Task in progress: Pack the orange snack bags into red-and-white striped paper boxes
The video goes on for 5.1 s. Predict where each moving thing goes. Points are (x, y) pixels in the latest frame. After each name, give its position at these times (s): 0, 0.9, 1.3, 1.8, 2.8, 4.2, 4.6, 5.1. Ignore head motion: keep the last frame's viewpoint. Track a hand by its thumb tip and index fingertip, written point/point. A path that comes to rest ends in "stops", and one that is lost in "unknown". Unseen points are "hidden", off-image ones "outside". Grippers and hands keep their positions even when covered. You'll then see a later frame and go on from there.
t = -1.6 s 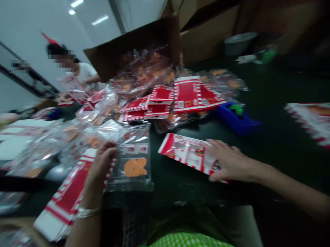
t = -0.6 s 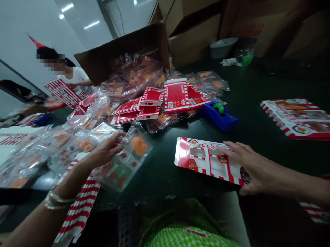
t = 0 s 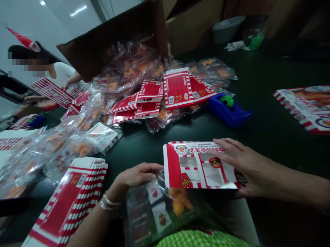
red-and-white striped paper box: (204, 165) (200, 162) (199, 170) (200, 169) (194, 165) (183, 200) (188, 218) (188, 227)
clear bag of orange snacks: (160, 206) (145, 190) (151, 188) (150, 186) (156, 181) hidden hidden hidden
left hand: (154, 179)/(164, 173) (139, 168)/(144, 159) (159, 171)/(169, 158) (161, 167)/(170, 159) (163, 164)/(168, 159) (155, 175)/(146, 147) (158, 177)/(162, 176) (158, 181)/(158, 181)
right hand: (234, 181)/(211, 152) (226, 173)/(205, 150) (225, 171)/(201, 151) (223, 175)/(202, 152) (220, 170)/(198, 149) (195, 166)/(188, 142) (193, 180)/(187, 168) (185, 175)/(187, 180)

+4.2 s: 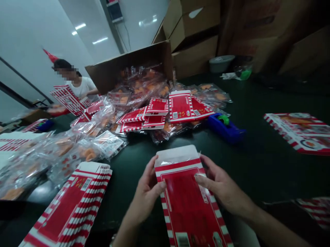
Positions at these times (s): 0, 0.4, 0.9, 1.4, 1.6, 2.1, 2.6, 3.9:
red-and-white striped paper box: (188, 202) (192, 225) (192, 232) (198, 236) (197, 236) (193, 232) (188, 234) (196, 202)
left hand: (163, 177)/(154, 153) (164, 183)/(166, 183) (163, 187)/(163, 187) (178, 190)/(178, 188) (179, 192)/(180, 191) (174, 183)/(173, 185) (166, 183)/(164, 188) (180, 178)/(177, 175)
right hand: (199, 170)/(192, 151) (196, 186)/(191, 176) (190, 181)/(191, 187) (191, 185)/(187, 180) (190, 186)/(188, 190) (185, 178)/(183, 186) (180, 176)/(186, 184) (253, 132)/(246, 130)

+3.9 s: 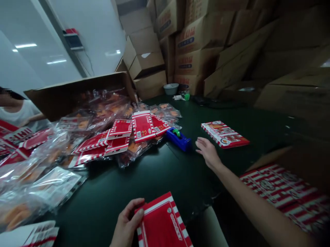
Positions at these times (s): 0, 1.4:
red-and-white striped paper box: (162, 226) (138, 187)
left hand: (143, 205)/(144, 201) (124, 200)/(121, 187)
right hand: (193, 142)/(189, 141) (188, 147)/(196, 158)

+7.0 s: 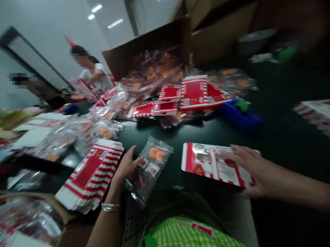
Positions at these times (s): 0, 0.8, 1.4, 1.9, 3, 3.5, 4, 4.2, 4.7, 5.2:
red-and-white striped paper box: (219, 165) (212, 177) (204, 169) (186, 173) (190, 198) (208, 173) (206, 186) (208, 200) stops
clear bag of orange snacks: (148, 169) (162, 190) (158, 175) (184, 175) hidden hidden hidden hidden hidden hidden
left hand: (142, 159)/(138, 147) (161, 175)/(170, 161) (144, 162)/(141, 159) (171, 171)/(169, 166) (167, 161)/(169, 159) unknown
right hand: (243, 186)/(222, 154) (237, 194)/(213, 156) (236, 185)/(223, 145) (222, 184)/(212, 162) (198, 165)/(193, 156) (204, 165)/(207, 162) (208, 163)/(210, 166) (210, 158)/(203, 162) (216, 162)/(207, 163) (218, 165)/(208, 164)

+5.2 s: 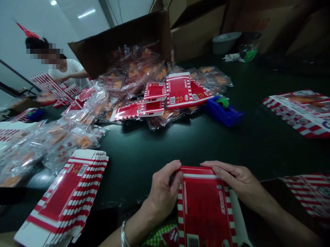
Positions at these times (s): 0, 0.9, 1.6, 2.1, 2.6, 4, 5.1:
red-and-white striped paper box: (205, 208) (202, 200) (201, 180) (198, 178) (199, 176) (204, 160) (211, 175)
strip of clear tape: hidden hidden hidden hidden (241, 113) (221, 176) hidden
left hand: (179, 168)/(182, 163) (181, 162)/(184, 164) (183, 155)/(184, 160) (181, 154)/(182, 159) (181, 153)/(182, 158) (205, 185)/(221, 186) (197, 177)/(187, 157)
right hand: (211, 166)/(201, 165) (213, 167)/(206, 159) (238, 102)/(237, 105) (241, 102)/(238, 104) (247, 118)/(249, 119) (227, 176)/(221, 182) (236, 201)/(213, 161)

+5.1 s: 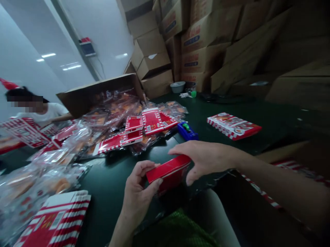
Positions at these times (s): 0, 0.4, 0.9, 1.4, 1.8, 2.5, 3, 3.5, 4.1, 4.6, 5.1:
red-and-white striped paper box: (169, 174) (163, 178) (164, 172) (164, 174) (169, 195) (177, 197) (174, 202) (180, 204) (184, 208) (186, 204) (180, 197)
left hand: (161, 178)/(153, 166) (160, 185)/(153, 171) (155, 180)/(147, 166) (161, 176)/(161, 169) (142, 172)/(147, 166) (159, 205)/(161, 218) (160, 185)/(167, 187) (163, 197)/(163, 203) (165, 192)/(163, 200) (163, 220)/(165, 223) outside
right hand: (183, 186)/(171, 165) (162, 175)/(170, 176) (162, 144)/(157, 151) (166, 165)/(164, 161) (167, 185)/(167, 180) (171, 185)/(172, 182) (175, 197)/(172, 192) (178, 196)/(178, 195) (182, 202)/(182, 200) (182, 193)/(182, 192) (176, 174)/(174, 171)

